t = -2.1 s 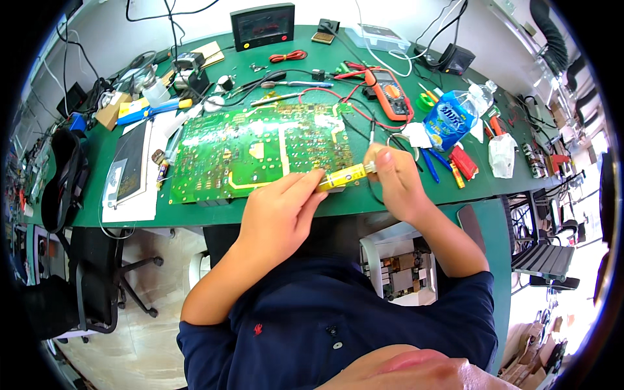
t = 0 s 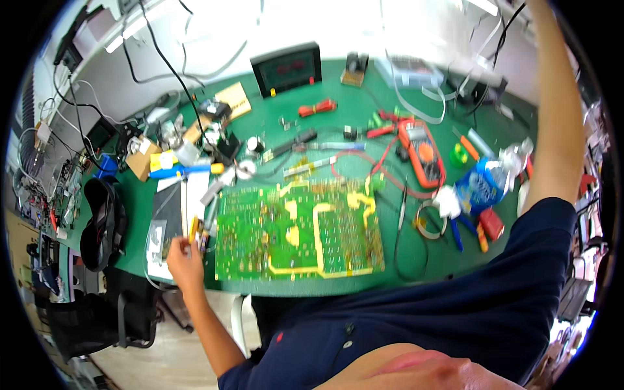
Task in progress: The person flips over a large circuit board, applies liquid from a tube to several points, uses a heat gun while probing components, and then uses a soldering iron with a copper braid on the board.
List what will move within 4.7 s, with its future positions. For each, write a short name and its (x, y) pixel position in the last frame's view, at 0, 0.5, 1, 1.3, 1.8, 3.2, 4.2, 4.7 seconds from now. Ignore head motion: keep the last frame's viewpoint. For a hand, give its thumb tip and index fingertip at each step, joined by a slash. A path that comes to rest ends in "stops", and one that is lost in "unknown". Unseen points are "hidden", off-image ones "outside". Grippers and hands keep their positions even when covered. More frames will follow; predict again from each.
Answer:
black heat gun: hidden hidden hidden (583, 174) (468, 221) (192, 242) (264, 255) (270, 259)
left hand: (191, 246)/(184, 246) (189, 235)/(182, 231) (193, 245)/(188, 235) (186, 257)/(178, 246) (310, 336)/(304, 358) (227, 265)/(212, 236) (257, 264)/(239, 241) (243, 272)/(237, 234)

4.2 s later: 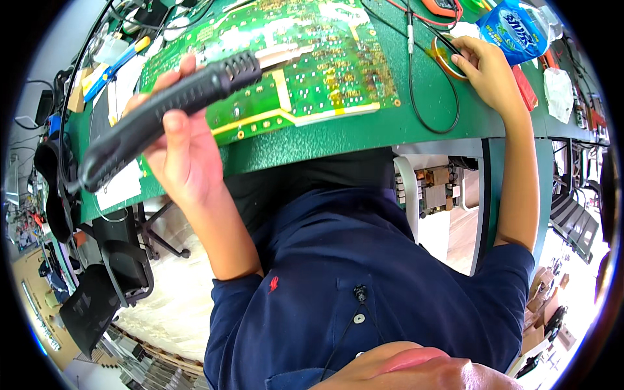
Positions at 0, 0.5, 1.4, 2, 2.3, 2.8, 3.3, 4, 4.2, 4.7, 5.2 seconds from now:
black heat gun: (180, 100) (196, 106) (189, 101) (222, 78) (251, 79) (238, 79) (254, 71) (262, 69) (263, 71) (270, 69) (267, 83)
black and grey multimeter probe: (409, 27) (409, 27) (409, 27) (409, 27) (409, 27) (462, 46) (439, 75) (436, 74) (439, 72) (437, 76) (434, 78)
left hand: (166, 117)/(137, 91) (141, 137)/(137, 84) (137, 144)/(126, 100) (129, 118)/(154, 49) (146, 117)/(178, 44) (133, 105)/(186, 28) (142, 87)/outside (158, 90)/(223, 7) (161, 97)/(217, 13) (170, 93)/(223, 7) (160, 117)/(207, 20)
right hand: (457, 58)/(457, 46) (464, 50)/(466, 39) (460, 67)/(460, 53) (422, 33)/(408, 23) (435, 30)/(425, 21) (490, 66)/(475, 41) (473, 93)/(459, 73) (466, 97)/(452, 75) (465, 97)/(451, 75) (456, 101)/(444, 79) (453, 98)/(436, 83)

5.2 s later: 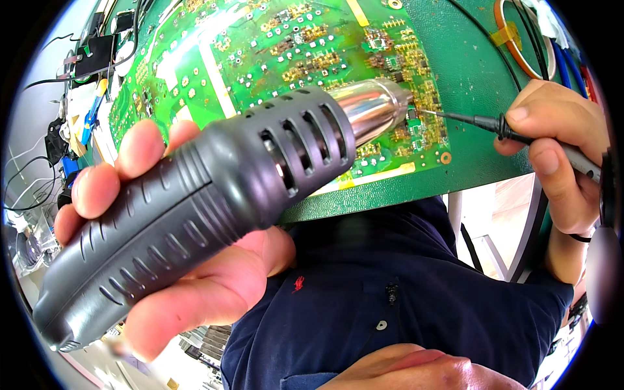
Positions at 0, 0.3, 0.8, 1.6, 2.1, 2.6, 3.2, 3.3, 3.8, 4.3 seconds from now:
black heat gun: (210, 190) (213, 187) (214, 188) (203, 202) (201, 202) (191, 205) stops
left hand: (132, 355)/(65, 228) (118, 342)/(59, 219) (120, 345)/(59, 219) (140, 374)/(59, 238) (138, 374)/(57, 237) (134, 367)/(64, 241) (130, 364)/(63, 236) (131, 364)/(63, 237) (133, 363)/(65, 235) (129, 359)/(63, 237)
right hand: (539, 165)/(516, 118) (541, 155)/(518, 112) (540, 150)/(519, 114) (536, 152)/(515, 118) (539, 143)/(519, 113) (539, 151)/(516, 113) (540, 146)/(517, 109) (541, 146)/(517, 109) (543, 153)/(518, 108) (542, 144)/(517, 107)

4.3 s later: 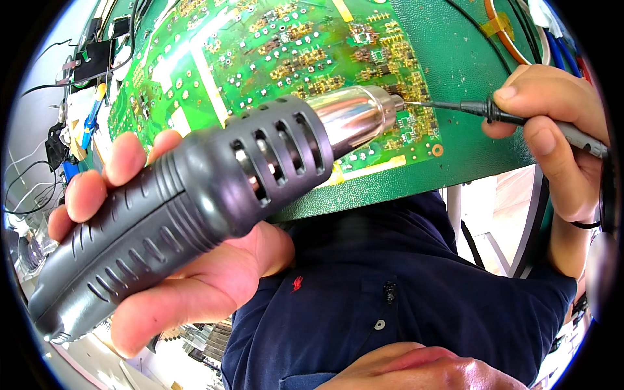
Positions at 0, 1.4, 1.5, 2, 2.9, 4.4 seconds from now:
black heat gun: (185, 197) (193, 188) (193, 190) (200, 185) (197, 185) (204, 180)
left hand: (124, 353)/(60, 232) (124, 353)/(61, 224) (125, 354)/(61, 226) (119, 348)/(57, 220) stops

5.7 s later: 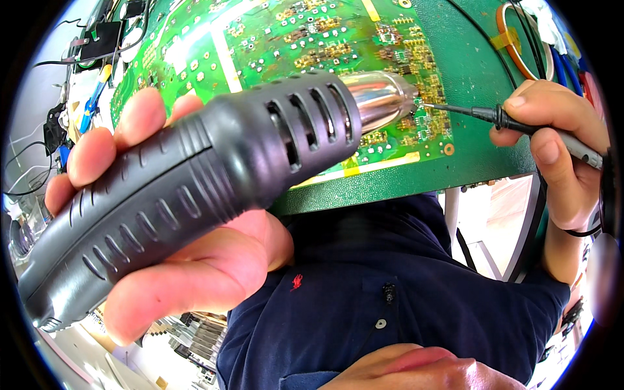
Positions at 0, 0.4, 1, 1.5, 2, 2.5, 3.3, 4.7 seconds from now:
black and grey multimeter probe: (519, 124) (516, 123) (520, 127) (516, 131) (517, 127) (515, 129) (513, 122) (464, 9)
left hand: (103, 331)/(51, 192) (105, 328)/(56, 178) (108, 336)/(54, 185) (106, 327)/(57, 181) (110, 337)/(57, 190) (108, 330)/(60, 175) (109, 329)/(58, 177) unknown
right hand: (540, 143)/(518, 105) (536, 140)/(517, 106) (540, 144)/(519, 108) (535, 151)/(514, 112) (537, 146)/(516, 109) (534, 143)/(513, 107) (531, 130)/(506, 100) unknown

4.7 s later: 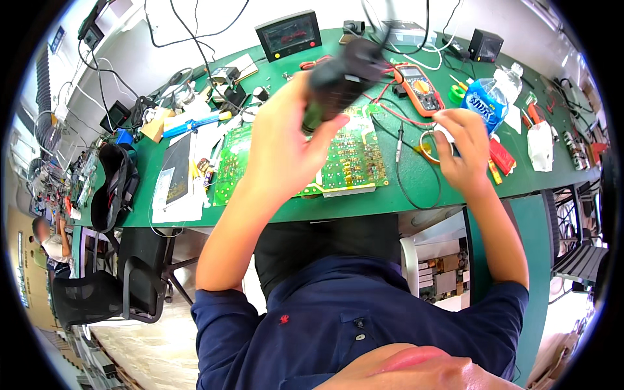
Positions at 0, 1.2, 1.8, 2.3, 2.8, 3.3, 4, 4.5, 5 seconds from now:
soldering iron: (351, 29) (351, 29) hidden hidden hidden hidden (349, 26) (338, 12) (364, 28)
left hand: (340, 118)/(331, 84) (387, 213)/(407, 202) (254, 202)/(234, 190) (258, 200)/(236, 188) (255, 198)/(236, 182) (197, 192)/(193, 181) (198, 192)/(192, 187) (191, 182)/(182, 176) (207, 165)/(205, 157)
right hand: (436, 134)/(441, 121) (516, 9)/(509, 19) unknown

